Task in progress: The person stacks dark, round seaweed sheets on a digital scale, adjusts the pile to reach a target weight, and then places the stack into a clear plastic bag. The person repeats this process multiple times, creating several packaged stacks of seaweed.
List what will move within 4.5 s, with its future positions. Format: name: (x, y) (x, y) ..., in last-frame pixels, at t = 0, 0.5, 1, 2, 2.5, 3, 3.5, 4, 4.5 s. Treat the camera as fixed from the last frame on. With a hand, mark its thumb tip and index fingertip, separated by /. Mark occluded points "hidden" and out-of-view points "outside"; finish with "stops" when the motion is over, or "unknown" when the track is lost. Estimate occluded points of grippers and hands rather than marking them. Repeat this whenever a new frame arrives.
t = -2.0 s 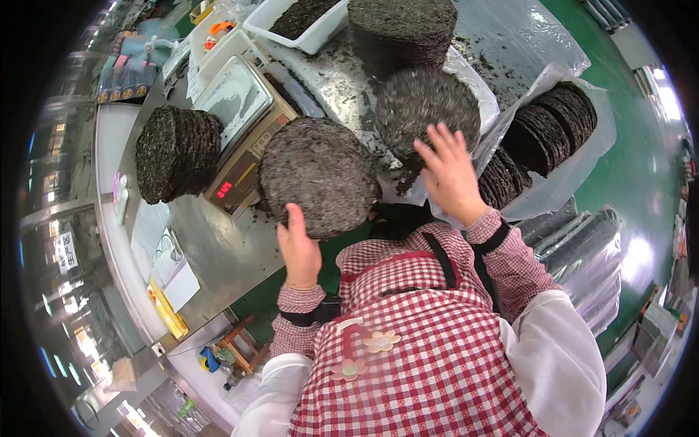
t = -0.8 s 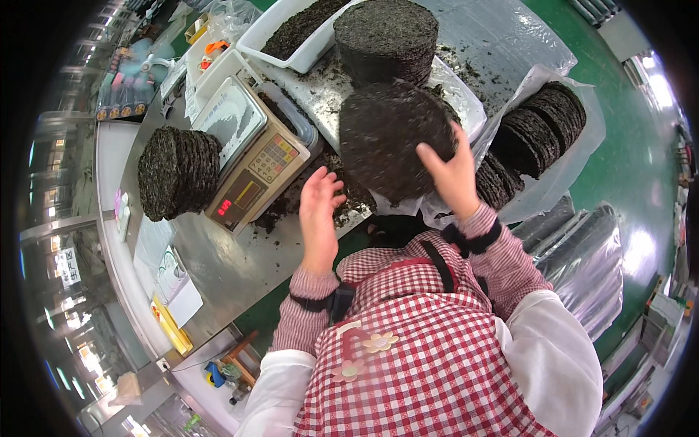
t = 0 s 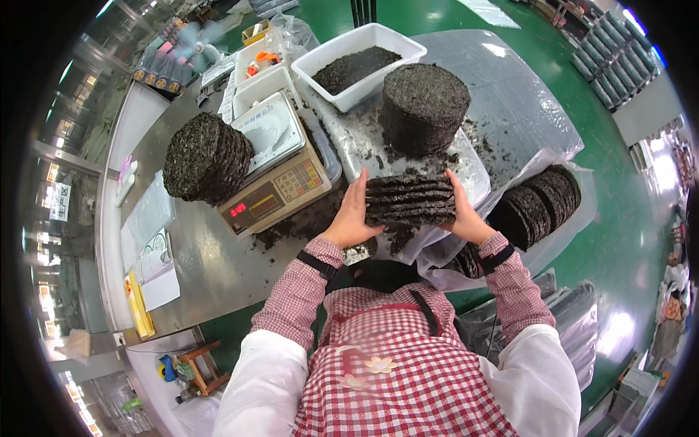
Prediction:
small stack of round seaweed sheets: (410, 200) (181, 169) (143, 162) hidden hidden hidden hidden hidden hidden
bunch of round seaweed sheets: (426, 98) (426, 98) (426, 98) (425, 93) (353, 190) (349, 212) (354, 211) (349, 218) (347, 222)
left hand: (379, 226)/(362, 169) (188, 162)/(192, 145) (151, 159)/(172, 148) (330, 225)/(332, 218) (335, 212)/(339, 197) (336, 235)/(331, 216) (352, 245)/(338, 219) (321, 243)/(325, 220) (336, 248)/(330, 226)
right hand: (435, 223)/(448, 169) (274, 108)/(274, 109) (187, 106)/(195, 119) (441, 106)/(463, 111) (363, 225)/(385, 185) (442, 205)/(469, 185) (373, 258)/(382, 210) (405, 247)/(416, 213) (414, 233)/(431, 205)

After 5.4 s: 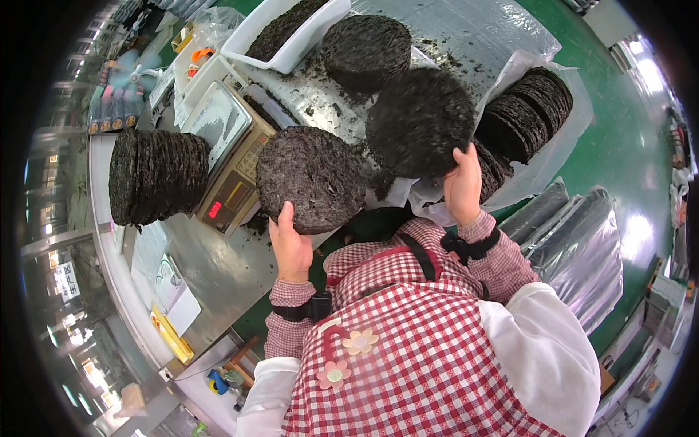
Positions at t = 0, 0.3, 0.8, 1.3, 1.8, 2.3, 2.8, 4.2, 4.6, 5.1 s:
bunch of round seaweed sheets: (310, 179) (323, 176) (318, 185) (302, 158) (348, 134) (348, 134) (348, 134) (351, 130) (349, 138) (349, 138)
small stack of round seaweed sheets: (421, 126) (414, 131) (414, 131) (409, 131) (419, 99) (136, 158) (127, 153) hidden hidden hidden
round seaweed sheet: hidden hidden hidden hidden hidden hidden hidden (355, 127) (235, 36) (104, 172)
left hand: (287, 204)/(287, 189) (300, 208)/(300, 183) (306, 209)/(296, 192) (272, 178)/(271, 168) (328, 143)/(301, 136) (108, 209)/(108, 189) (84, 235)/(95, 213) (105, 241)/(118, 216) (109, 248)/(120, 220) (123, 268)/(131, 239)
right hand: (449, 154)/(444, 131) (356, 228)/(353, 168) (406, 158)/(410, 130) (435, 130)/(440, 128) (463, 111)/(485, 79) (155, 85)/(163, 81) (112, 94)/(143, 74) (353, 152)/(355, 119) (270, 29)/(265, 14) (111, 180)/(89, 185)

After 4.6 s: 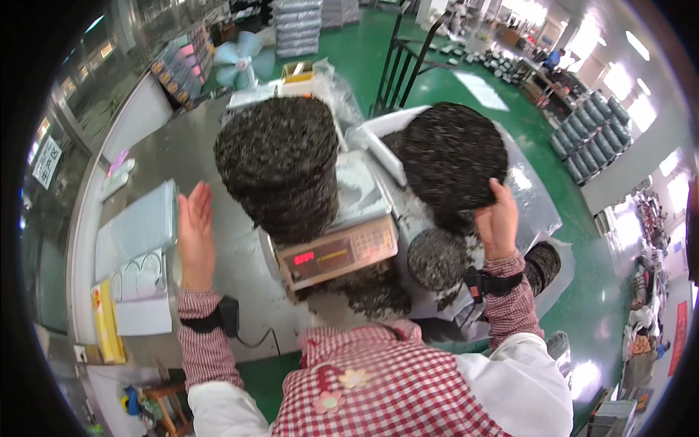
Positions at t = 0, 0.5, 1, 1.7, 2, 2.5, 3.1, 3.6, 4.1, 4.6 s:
bunch of round seaweed sheets: (438, 259) (438, 259) (438, 259) (438, 259) (436, 258) (397, 301) stops
round seaweed sheet: (453, 157) (273, 130) (274, 130) (274, 130) (274, 130) (274, 130) hidden hidden hidden hidden
round seaweed sheet: (438, 259) (438, 259) (438, 259) (438, 259) (435, 258) (483, 164) (276, 129) (276, 129) (276, 129) (283, 110)
left hand: (178, 197)/(203, 183) (173, 233)/(197, 213) (206, 256)/(207, 250) (203, 286)/(208, 284) (222, 293)/(227, 292) (216, 247)/(226, 247) (189, 251)/(199, 247) (188, 198)/(202, 188) (223, 157)/(212, 129) (283, 163)/(282, 127)
right hand: (491, 184)/(488, 170) (326, 159)/(296, 129) (422, 149)/(414, 138) (423, 292)/(421, 254) (429, 292)/(428, 261) (495, 184)/(499, 173) (367, 113)/(363, 88) (371, 95)/(367, 91) (336, 77)/(343, 81) (292, 107)/(307, 84)

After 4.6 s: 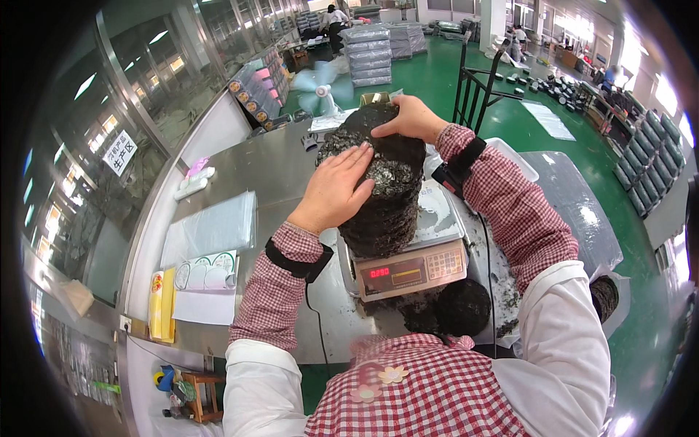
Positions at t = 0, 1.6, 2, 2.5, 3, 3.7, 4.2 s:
bunch of round seaweed sheets: (463, 307) (433, 314) (414, 318) (409, 311) hidden hidden hidden
round seaweed sheet: (369, 137) (361, 157) (361, 157) (361, 157) (361, 157) (411, 107) (377, 131)
left hand: (369, 182)/(368, 151) (310, 189)/(306, 161) (410, 306)/(408, 281) (402, 317)/(404, 306) (352, 221)/(338, 214) (361, 200)/(358, 156) (291, 181)/(293, 164)
right hand: (375, 135)/(386, 115) (444, 304)/(443, 293) (424, 307)/(419, 293) (433, 307)/(429, 300) (401, 172)/(400, 158) (441, 100)/(436, 100) (400, 114)/(403, 118)

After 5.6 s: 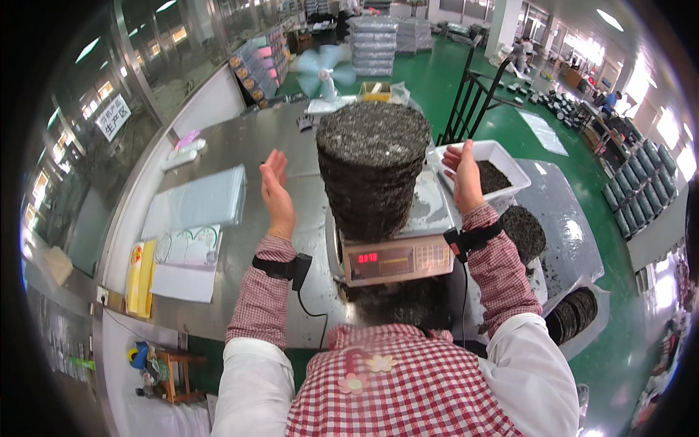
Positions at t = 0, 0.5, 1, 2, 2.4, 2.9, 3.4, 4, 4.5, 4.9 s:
tall stack of round seaweed sheets: (372, 169) (372, 169) (371, 182) (242, 261) (259, 280) (244, 262) (236, 245) (238, 208) (250, 212) (250, 212)
left hand: (261, 165)/(277, 153) (314, 220)/(326, 229) (321, 213)/(337, 211) (218, 271)/(230, 265) (232, 281)/(244, 282) (224, 269)/(244, 270) (241, 286)/(260, 280) (235, 237)/(255, 237) (296, 260)/(296, 262) (484, 281)/(483, 260)
right hand: (469, 141)/(444, 148) (446, 97)/(439, 96) (343, 156)/(344, 130) (304, 265)/(307, 247) (317, 293)/(321, 282) (308, 281)/(303, 262) (248, 258)/(238, 246) (288, 285)/(285, 269) (526, 252)/(526, 269) (510, 252)/(532, 253)

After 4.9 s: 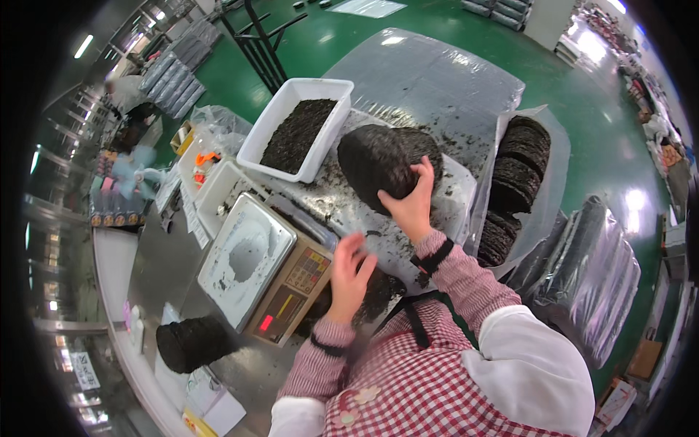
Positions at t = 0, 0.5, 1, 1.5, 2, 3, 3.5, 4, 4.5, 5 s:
bunch of round seaweed sheets: (376, 167) (352, 246) (337, 270) (333, 277) (336, 276) (323, 272) (325, 281) (334, 286) (333, 249) (414, 241)
left hand: (373, 258)/(356, 235) (341, 275)/(338, 257) (303, 303)/(317, 276) (313, 303)/(315, 281) (328, 306)/(327, 279) (278, 306)/(303, 279) (287, 306)/(308, 285) (332, 311)/(329, 286) (326, 284)/(319, 266) (402, 290)/(397, 256)
right hand: (383, 192)/(411, 168) (364, 293)/(377, 258) (405, 280)/(406, 252) (419, 261)/(431, 239) (371, 307)/(376, 261) (405, 291)/(408, 252) (433, 253)/(448, 232) (374, 319)/(360, 286) (441, 207)/(452, 186) (431, 151)/(432, 148)

